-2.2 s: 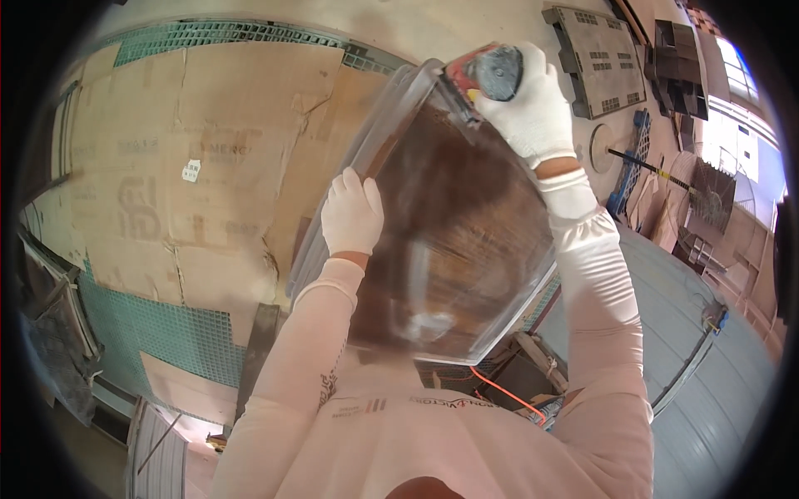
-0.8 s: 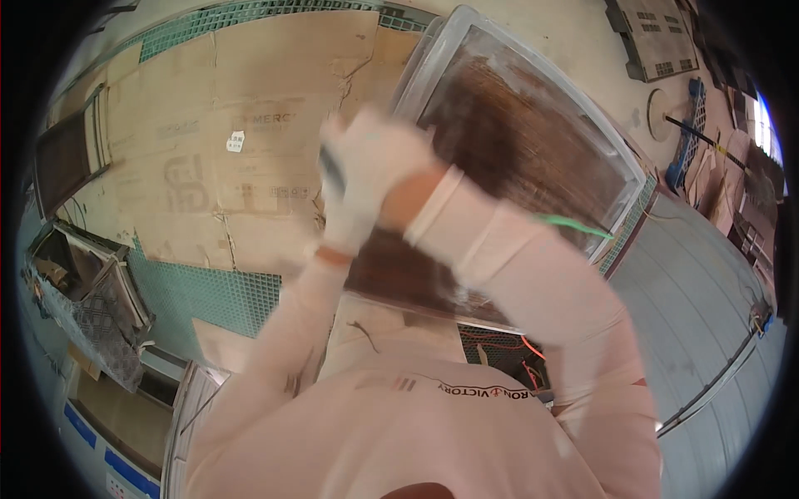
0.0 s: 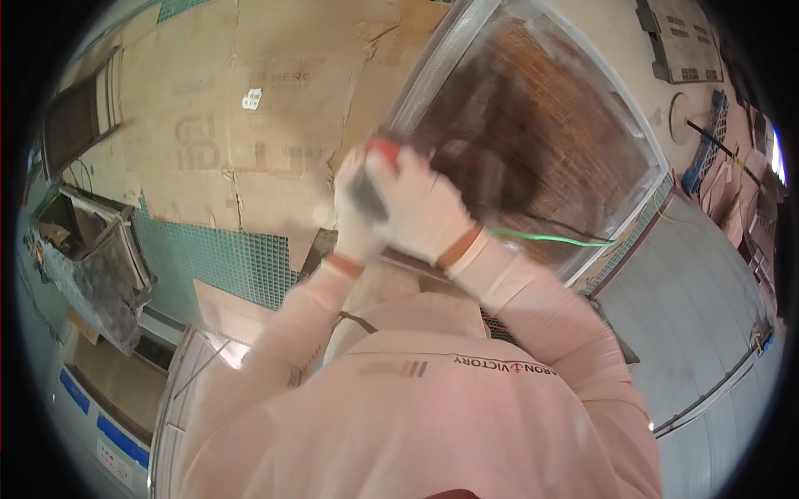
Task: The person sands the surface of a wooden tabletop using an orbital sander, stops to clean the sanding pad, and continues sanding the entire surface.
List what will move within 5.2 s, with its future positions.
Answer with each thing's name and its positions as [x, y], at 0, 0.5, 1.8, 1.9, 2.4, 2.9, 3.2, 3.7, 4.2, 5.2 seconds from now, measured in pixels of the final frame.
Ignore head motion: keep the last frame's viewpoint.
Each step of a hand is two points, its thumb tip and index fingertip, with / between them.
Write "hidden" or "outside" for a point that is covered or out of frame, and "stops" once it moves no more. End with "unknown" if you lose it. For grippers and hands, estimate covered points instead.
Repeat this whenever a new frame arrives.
red and grey orbital sander: [371, 187] [401, 187] [358, 191] [341, 238] [401, 198] [429, 147] [353, 232] [412, 274] [424, 281] [390, 272]
left hand: [389, 175]/[376, 153] [402, 172]/[402, 148] [351, 270]/[337, 259] [344, 275]/[331, 266] [364, 281]/[350, 268] [353, 293]/[339, 282] [360, 286]/[345, 273] [388, 295]/[364, 276] [420, 299]/[409, 272] [395, 258]/[394, 240]
right hand: [384, 213]/[375, 160] [406, 212]/[409, 162] [369, 201]/[349, 167] [360, 242]/[336, 213] [408, 219]/[401, 173] [424, 170]/[436, 116] [366, 251]/[356, 202] [418, 288]/[415, 252] [418, 296]/[419, 269] [397, 290]/[401, 259]

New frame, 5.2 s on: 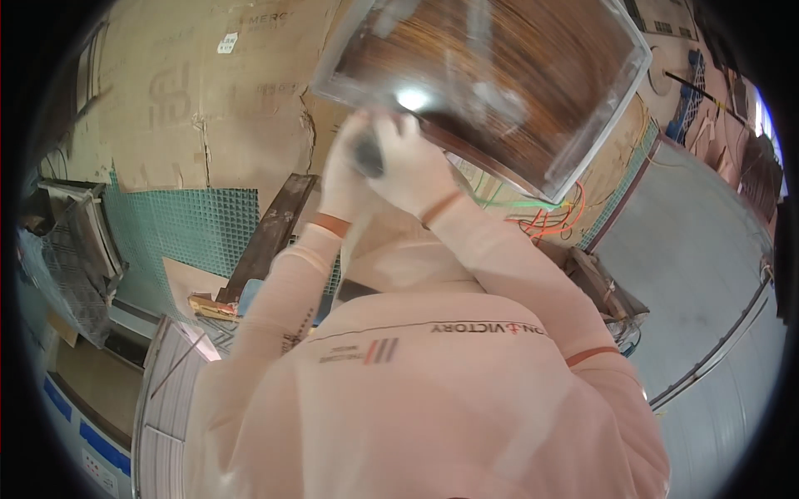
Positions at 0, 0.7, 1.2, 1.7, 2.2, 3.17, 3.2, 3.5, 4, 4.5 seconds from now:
red and grey orbital sander: [368, 150] [356, 140] [523, 208] [442, 165] [529, 222] [519, 206] [526, 210] [548, 189] [507, 91] outside
left hand: [373, 134]/[372, 117] [376, 137]/[386, 122] [507, 214]/[528, 187] [460, 157]/[469, 150] [424, 158]/[452, 144] [287, 168]/[272, 148] [289, 170]/[277, 149] [326, 172]/[324, 161] [380, 141]/[376, 120] [366, 31]/[341, 40]
right hand: [377, 170]/[380, 124] [368, 170]/[373, 126] [509, 225]/[540, 199] [429, 198]/[449, 161] [516, 242]/[543, 215] [505, 222]/[530, 199] [513, 223]/[542, 203] [540, 197]/[572, 186] [499, 114]/[533, 80] outside

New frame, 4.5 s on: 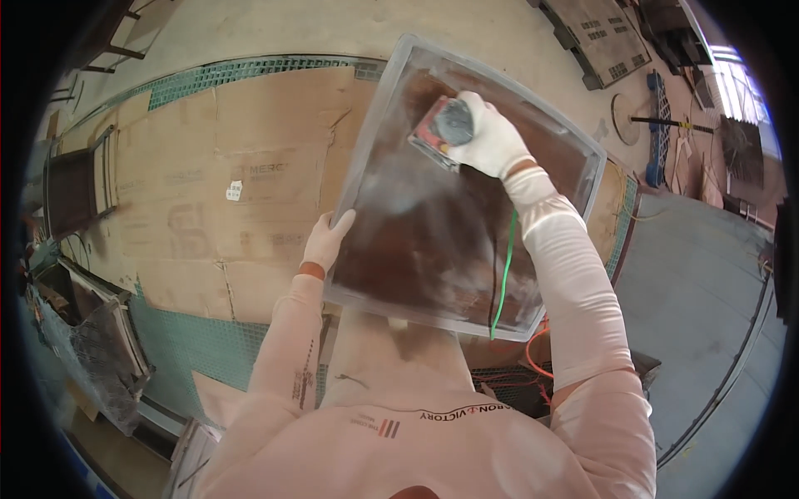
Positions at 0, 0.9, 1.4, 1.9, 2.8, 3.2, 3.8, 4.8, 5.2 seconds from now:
red and grey orbital sander: [444, 127] [458, 103] [432, 90] [484, 110] [496, 120] [543, 148] [580, 171] [558, 172] [590, 184]
left hand: [350, 215]/[331, 213] [382, 158]/[370, 164] [379, 161]/[366, 164] [374, 165]/[362, 167] [423, 151]/[411, 124] [414, 152]/[401, 126] [401, 152]/[391, 124] [390, 152]/[378, 124] [387, 154]/[377, 125]
right hand: [450, 151]/[457, 103] [467, 122]/[452, 76] [449, 105]/[429, 65] [494, 129]/[482, 81] [511, 141]/[505, 98] [547, 168]/[550, 126] [578, 187]/[591, 154] [559, 191]/[577, 161] [585, 193]/[607, 181]

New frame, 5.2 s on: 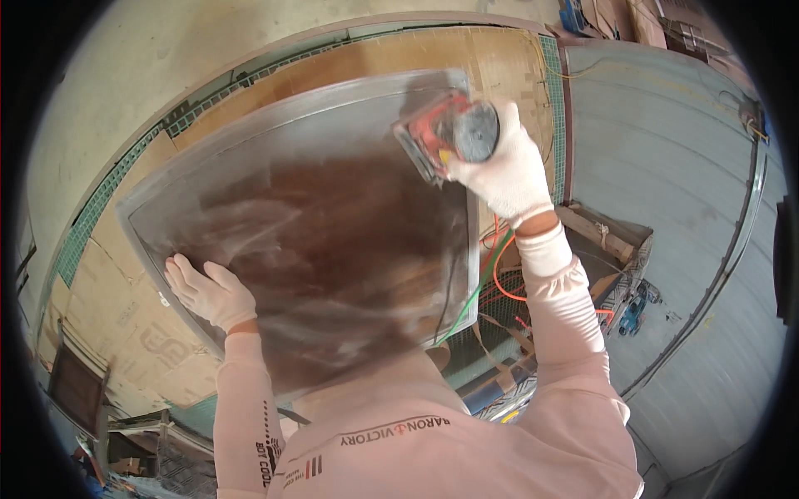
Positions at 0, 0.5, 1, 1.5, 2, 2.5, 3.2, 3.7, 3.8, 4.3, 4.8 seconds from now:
red and grey orbital sander: [454, 133] [447, 115] [413, 176] [401, 130] [408, 124] [407, 194] [408, 231] [430, 311] [418, 278] [426, 300] [437, 328]
left hand: [207, 264]/[177, 254] [202, 259]/[173, 249] [388, 223]/[391, 160] [410, 186]/[400, 135] [430, 167]/[428, 122] [417, 235]/[411, 181] [410, 268]/[425, 223] [424, 327]/[439, 285] [414, 307]/[433, 260] [427, 323]/[440, 283] [427, 341]/[450, 311]
right hand: [450, 154]/[485, 111] [434, 137]/[479, 105] [404, 211]/[445, 169] [398, 165]/[440, 139] [403, 159]/[439, 137] [409, 225]/[446, 194] [405, 263]/[435, 238] [411, 331]/[452, 304] [404, 307]/[443, 280] [404, 330]/[441, 298] [419, 348]/[456, 325]

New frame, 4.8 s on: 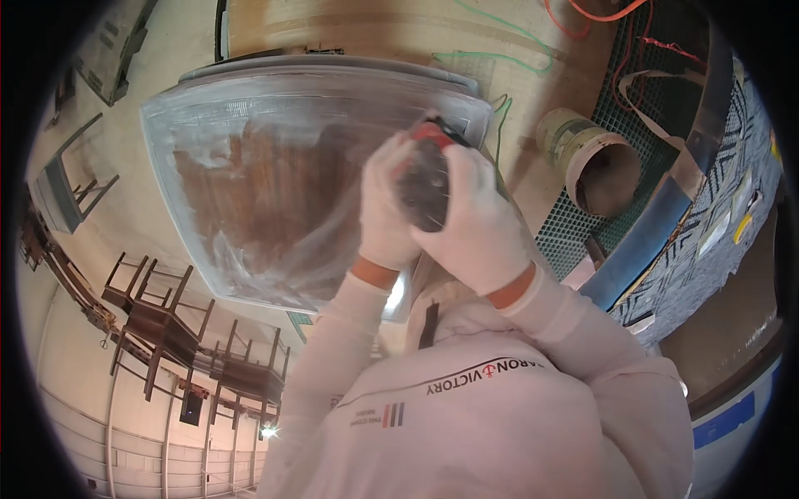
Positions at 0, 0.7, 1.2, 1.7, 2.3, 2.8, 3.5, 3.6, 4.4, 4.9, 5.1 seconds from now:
red and grey orbital sander: [426, 176] [436, 171] [447, 192] [441, 191] [369, 168] [294, 266] [247, 273] [221, 279] [259, 286] [251, 290] [298, 297]
left hand: [449, 193]/[417, 142] [457, 182]/[407, 142] [449, 204]/[438, 154] [449, 207]/[451, 154] [404, 267]/[375, 254] [412, 270]/[397, 270] [357, 266]/[353, 277] [358, 266]/[353, 277] [364, 269]/[357, 282] stops
right hand: [425, 218]/[452, 149] [441, 208]/[447, 142] [428, 228]/[464, 151] [420, 218]/[466, 162] [407, 181]/[348, 143] [311, 262]/[280, 263] [247, 265]/[233, 277] [227, 272]/[211, 285] [250, 279]/[246, 290] [250, 283]/[243, 296] [290, 289]/[285, 299]

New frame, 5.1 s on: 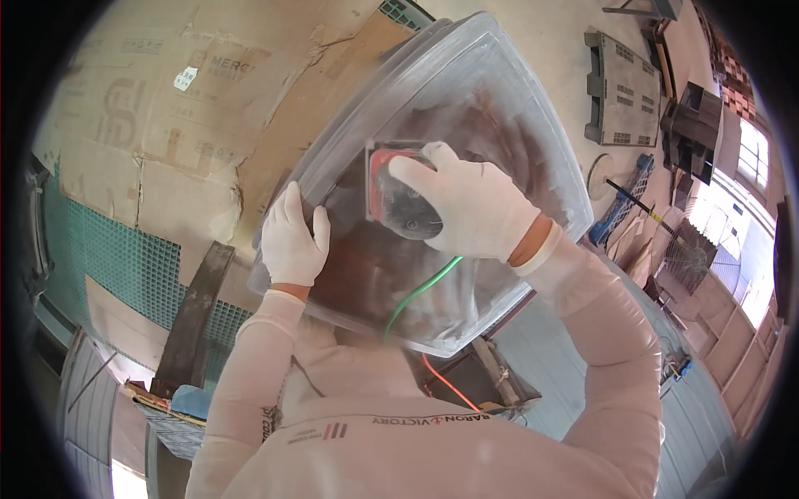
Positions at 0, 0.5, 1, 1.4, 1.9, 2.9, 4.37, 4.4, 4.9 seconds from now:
red and grey orbital sander: [402, 193] [375, 224] [343, 263] [393, 217] [351, 270] [317, 300] [391, 313] [390, 313] [401, 311]
left hand: [317, 210]/[291, 183] [310, 212]/[291, 183] [359, 291]/[312, 243] [407, 234]/[375, 190] [369, 280]/[333, 248] [348, 293]/[311, 273] [391, 313]/[372, 290] [391, 313]/[372, 291] [407, 319]/[394, 300]
right hand: [432, 213]/[405, 159] [409, 244]/[377, 194] [371, 281]/[330, 246] [406, 238]/[371, 193] [371, 292]/[330, 263] [348, 312]/[303, 297] [387, 328]/[391, 281] [387, 328]/[389, 283] [402, 327]/[404, 291]

